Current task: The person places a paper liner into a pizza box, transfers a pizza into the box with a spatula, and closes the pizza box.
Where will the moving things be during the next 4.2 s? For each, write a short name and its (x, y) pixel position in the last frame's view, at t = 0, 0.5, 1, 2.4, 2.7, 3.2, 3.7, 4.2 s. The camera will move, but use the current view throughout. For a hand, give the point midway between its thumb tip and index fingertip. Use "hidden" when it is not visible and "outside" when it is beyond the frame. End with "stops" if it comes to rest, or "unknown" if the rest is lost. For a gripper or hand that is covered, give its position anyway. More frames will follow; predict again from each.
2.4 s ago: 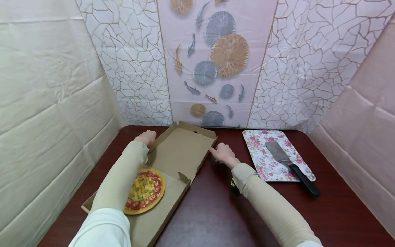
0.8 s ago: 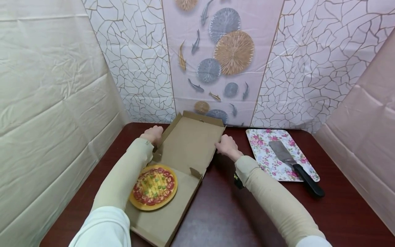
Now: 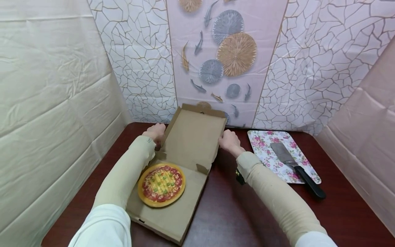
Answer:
cardboard pizza box: (179, 165) (182, 163) (183, 160) (188, 155) (188, 155) (189, 154) (190, 151) (191, 150)
right hand: (226, 140) (228, 137) (228, 133) (227, 126) stops

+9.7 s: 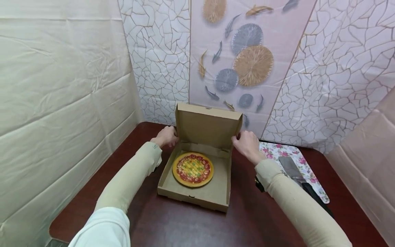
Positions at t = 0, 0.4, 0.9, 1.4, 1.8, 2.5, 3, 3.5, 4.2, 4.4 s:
cardboard pizza box: (201, 151) (201, 153) (200, 154) (200, 155) (200, 156) (200, 158) (201, 161) (200, 164) (200, 167) (200, 167)
right hand: (242, 140) (241, 143) (241, 145) (241, 146) (240, 146) (237, 147) (237, 148) (236, 150) (238, 157) (238, 157)

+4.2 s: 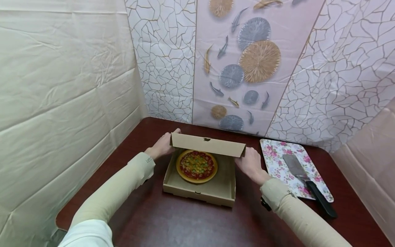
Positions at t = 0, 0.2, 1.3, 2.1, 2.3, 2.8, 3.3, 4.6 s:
cardboard pizza box: (204, 164) (204, 164) (212, 153) (212, 160) stops
left hand: (185, 142) (185, 141) (193, 132) (193, 138) (192, 139) (191, 139) (190, 140) (195, 154)
right hand: (242, 154) (242, 155) (247, 138) (246, 148) (248, 152) (250, 145) (245, 145) (241, 154)

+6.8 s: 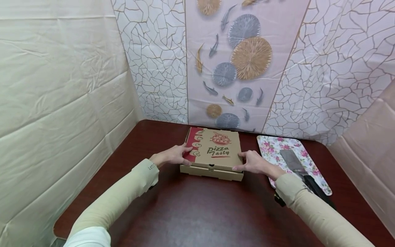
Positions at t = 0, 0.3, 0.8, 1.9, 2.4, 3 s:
left hand: (196, 154) (196, 155) (197, 151) (206, 151) unknown
right hand: (239, 160) (238, 163) (240, 153) (234, 150) stops

